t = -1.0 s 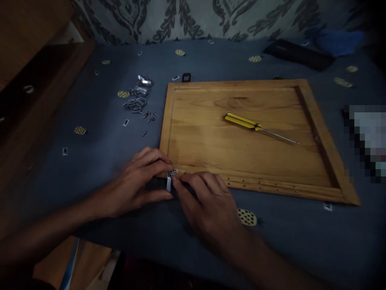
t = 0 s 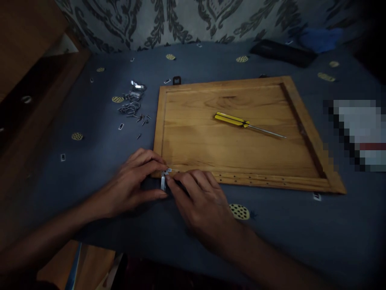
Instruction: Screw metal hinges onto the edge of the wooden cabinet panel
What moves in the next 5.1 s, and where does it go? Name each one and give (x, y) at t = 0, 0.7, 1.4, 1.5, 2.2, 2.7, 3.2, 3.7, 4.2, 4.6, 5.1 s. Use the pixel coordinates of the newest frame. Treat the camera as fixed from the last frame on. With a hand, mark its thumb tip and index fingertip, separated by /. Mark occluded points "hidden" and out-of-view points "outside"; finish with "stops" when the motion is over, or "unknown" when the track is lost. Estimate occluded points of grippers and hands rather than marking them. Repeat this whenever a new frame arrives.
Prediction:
small metal screw: (139, 136) hidden hidden hidden (150, 150) (165, 171) stops
left hand: (170, 194)/(169, 173) (126, 131)/(130, 132) (134, 136)/(141, 141) (132, 136)/(139, 142) (148, 151)/(149, 151) (171, 171)/(167, 174) (175, 172)/(170, 174) (171, 169)/(170, 166) (171, 172)/(170, 168) (169, 172)/(170, 167) (167, 171)/(168, 166)

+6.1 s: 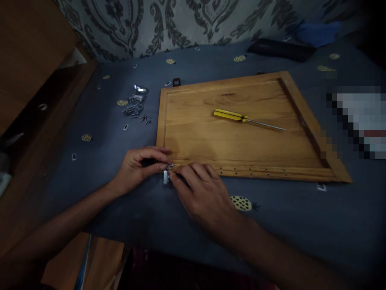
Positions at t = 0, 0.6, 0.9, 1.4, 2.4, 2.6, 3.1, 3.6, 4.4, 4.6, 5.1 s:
left hand: (170, 167)/(171, 161) (170, 168)/(173, 162) (159, 159)/(163, 150) (171, 189)/(168, 161) (170, 186)/(168, 165) (170, 186)/(169, 164) (170, 186)/(169, 165) (171, 187)/(170, 165) (171, 188)/(169, 167) (171, 188)/(169, 167) (168, 183)/(169, 165)
right hand: (175, 177)/(168, 173) (176, 177)/(169, 174) (176, 177)/(168, 172) (177, 178)/(169, 173) (179, 176)/(171, 167) (178, 175)/(170, 167) (177, 175)/(169, 166) (176, 177)/(164, 167) (175, 175)/(164, 165) (176, 175)/(166, 165) (215, 144)/(202, 137)

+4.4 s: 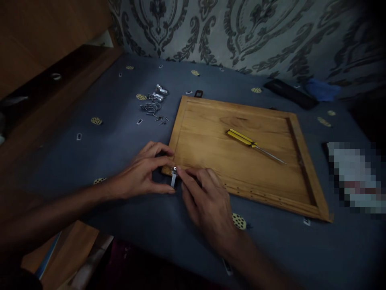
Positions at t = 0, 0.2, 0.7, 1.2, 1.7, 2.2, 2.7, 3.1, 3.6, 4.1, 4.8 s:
yellow and black screwdriver: (252, 144) (252, 144) (252, 144) (259, 139) (205, 151) (196, 152) (195, 154) (193, 155) (190, 155) (188, 153) (184, 145)
right hand: (185, 180)/(175, 167) (186, 180)/(176, 168) (228, 161)/(217, 150) (248, 143)/(250, 141) (194, 153)/(205, 157) (186, 154)/(197, 157) (188, 159)/(200, 164) (186, 160)/(197, 165) (182, 158)/(196, 161) (170, 156)/(185, 155) (166, 150)/(178, 146)

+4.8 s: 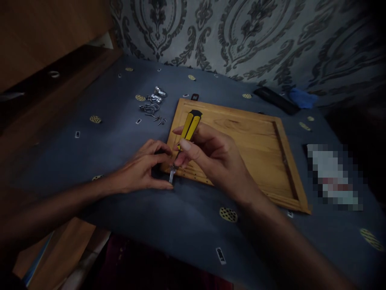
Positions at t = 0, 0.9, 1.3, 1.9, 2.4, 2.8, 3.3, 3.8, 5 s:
yellow and black screwdriver: (183, 141) (195, 144) (193, 146) (190, 148) (193, 148) (191, 149) (198, 145) (193, 146) (183, 143)
right hand: (168, 145)/(177, 143) (175, 142)/(195, 149) (175, 142)/(198, 151) (174, 146)/(189, 150) (174, 151)/(189, 151) (172, 151)/(193, 152) (179, 141)/(207, 147) (176, 143)/(198, 147) (164, 149)/(181, 139)

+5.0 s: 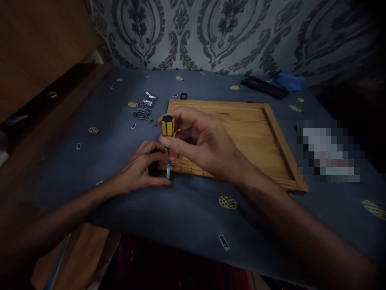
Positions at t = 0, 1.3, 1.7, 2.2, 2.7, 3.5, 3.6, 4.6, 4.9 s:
yellow and black screwdriver: (168, 139) (180, 136) (176, 140) (172, 142) (173, 143) (178, 138) (178, 139) (180, 140) (180, 141)
right hand: (151, 146)/(165, 136) (164, 126)/(190, 130) (163, 132)/(184, 134) (157, 141)/(176, 138) (155, 143)/(176, 141) (162, 128)/(190, 131) (162, 129)/(189, 131) unknown

